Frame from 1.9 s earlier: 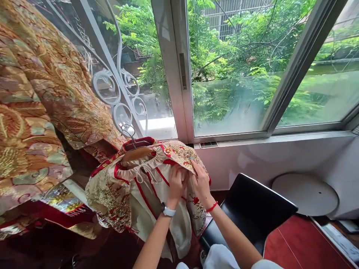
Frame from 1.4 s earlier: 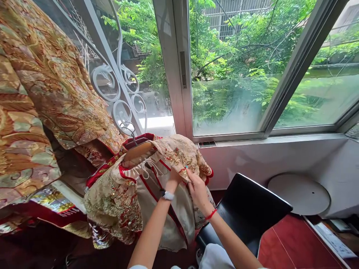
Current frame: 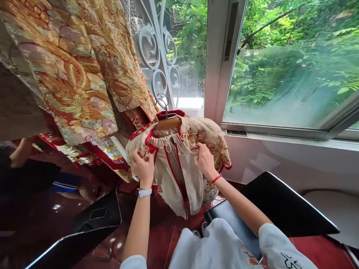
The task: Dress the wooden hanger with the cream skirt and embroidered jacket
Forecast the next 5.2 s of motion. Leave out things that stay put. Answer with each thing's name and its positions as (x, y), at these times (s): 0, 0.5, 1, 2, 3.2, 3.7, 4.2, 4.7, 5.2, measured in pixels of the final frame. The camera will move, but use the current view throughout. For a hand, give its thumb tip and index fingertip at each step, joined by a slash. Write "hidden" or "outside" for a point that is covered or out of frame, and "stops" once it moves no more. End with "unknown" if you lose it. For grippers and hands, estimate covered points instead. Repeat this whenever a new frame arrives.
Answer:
cream embroidered jacket with red trim: (179, 146) (180, 148) (178, 143) (177, 158) (178, 152) (180, 159) (177, 154) (174, 153) (174, 156)
left hand: (148, 153)/(140, 147) (148, 126)/(145, 125) (148, 121)/(148, 124) (171, 168)/(171, 166) (160, 190)/(158, 186) (186, 189)/(185, 181) (163, 184)/(165, 183) (120, 154)/(121, 154) unknown
right hand: (197, 156)/(195, 146) (185, 138)/(190, 123) (195, 108)/(191, 111) (192, 169)/(187, 156) (212, 166)/(212, 166) (195, 190)/(191, 189) (208, 159)/(206, 161) (208, 122)/(207, 126) (211, 132)/(210, 137)

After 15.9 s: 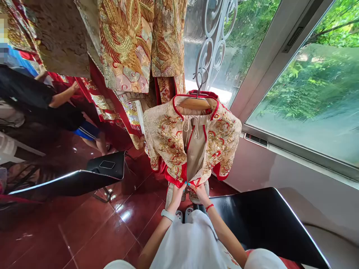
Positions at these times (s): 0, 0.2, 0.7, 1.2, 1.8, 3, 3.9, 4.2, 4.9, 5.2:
left hand: (187, 183)/(185, 183) (187, 183)/(185, 183) (187, 182)/(185, 186) (186, 183)/(184, 187) (185, 184)/(185, 186) (188, 184)/(187, 182) (190, 184)/(189, 186) (189, 185)/(188, 186) (189, 170)/(192, 171) (190, 165)/(192, 168)
right hand: (189, 184)/(191, 186) (188, 183)/(190, 187) (189, 183)/(191, 182) (187, 182)/(189, 183) (193, 192)/(193, 194) (189, 183)/(193, 187) (188, 177)/(190, 182) (190, 170)/(192, 175) (192, 159)/(195, 166) (195, 143)/(198, 151)

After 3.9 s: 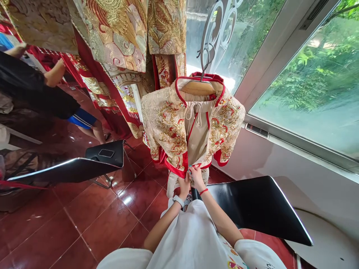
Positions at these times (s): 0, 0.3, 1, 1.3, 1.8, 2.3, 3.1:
left hand: (190, 171)/(188, 173) (189, 173)/(188, 174) (189, 158)/(191, 159) (190, 154)/(192, 157) (192, 152)/(190, 153) (193, 141)/(194, 141) (192, 141)/(193, 146)
right hand: (188, 165)/(190, 170) (190, 158)/(192, 164) (193, 148)/(195, 155) (197, 131)/(199, 140) (197, 132)/(199, 142) (196, 131)/(198, 140) (198, 94)/(199, 100)

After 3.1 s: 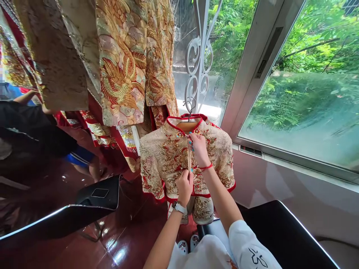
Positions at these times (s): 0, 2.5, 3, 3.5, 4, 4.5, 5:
left hand: (189, 172)/(191, 177) (162, 195)/(159, 198) (139, 170)/(135, 167) unknown
right hand: (188, 133)/(189, 138) (204, 192)/(207, 195) (234, 157)/(234, 153) (225, 150)/(222, 150) (206, 189)/(207, 193) (206, 191)/(211, 192) (223, 139)/(224, 134)

